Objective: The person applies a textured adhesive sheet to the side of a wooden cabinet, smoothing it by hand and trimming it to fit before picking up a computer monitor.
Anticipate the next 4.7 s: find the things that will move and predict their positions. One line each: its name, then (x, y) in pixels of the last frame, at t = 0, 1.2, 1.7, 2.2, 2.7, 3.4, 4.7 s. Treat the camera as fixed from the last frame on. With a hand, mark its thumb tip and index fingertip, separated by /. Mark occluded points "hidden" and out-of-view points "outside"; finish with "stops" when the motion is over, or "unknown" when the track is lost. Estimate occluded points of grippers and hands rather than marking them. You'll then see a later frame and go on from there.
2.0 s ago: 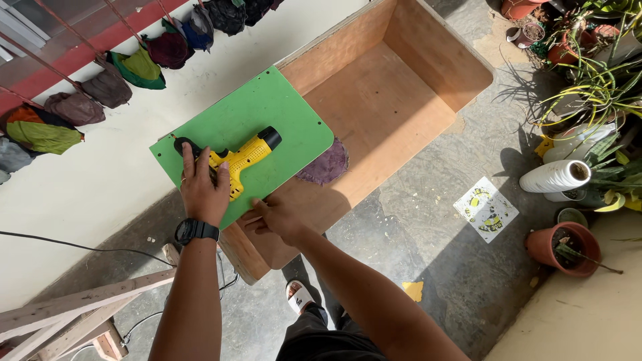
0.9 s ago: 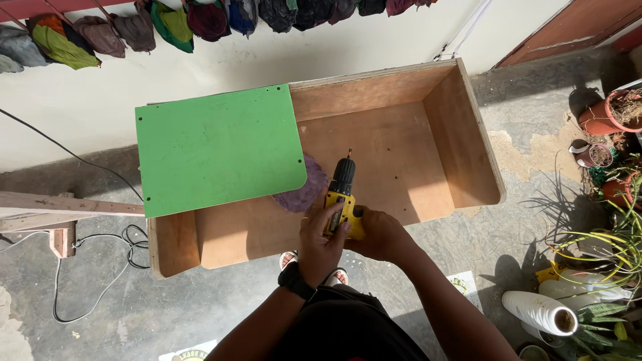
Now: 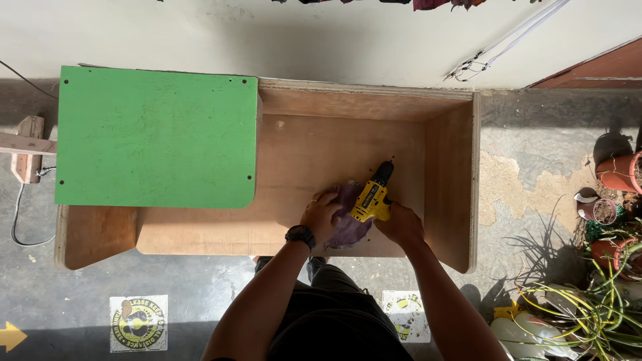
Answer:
yellow cordless drill: (372, 197) (321, 224) hidden hidden hidden hidden hidden
purple cloth rag: (347, 218) (239, 268) (239, 268) hidden hidden hidden hidden
left hand: (341, 221)/(343, 212) (157, 208)/(108, 185) (113, 262)/(121, 252) outside outside outside outside
right hand: (375, 225)/(392, 217) (162, 184)/(145, 155) (69, 214)/(49, 197) outside outside outside outside

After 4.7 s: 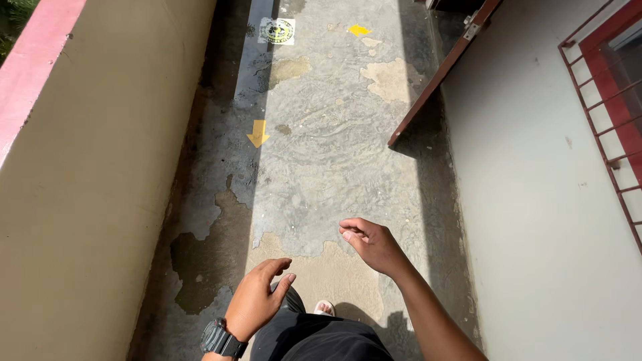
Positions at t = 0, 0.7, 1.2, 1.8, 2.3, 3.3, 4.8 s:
left hand: (294, 280)/(291, 267) (384, 77)/(383, 78) outside outside outside unknown
right hand: (345, 240)/(340, 232) (405, 95)/(401, 94) outside outside outside outside outside

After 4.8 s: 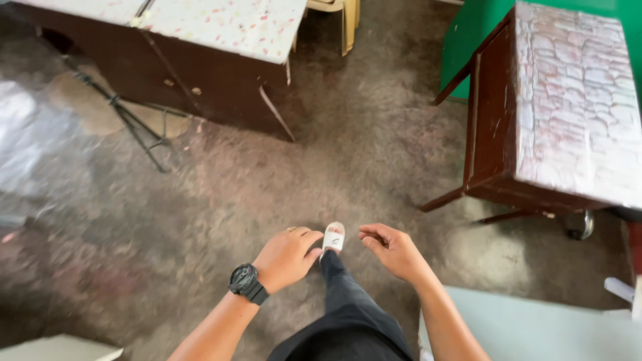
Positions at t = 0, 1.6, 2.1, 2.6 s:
left hand: (317, 253)/(319, 241) outside unknown
right hand: (364, 243)/(358, 233) outside outside outside

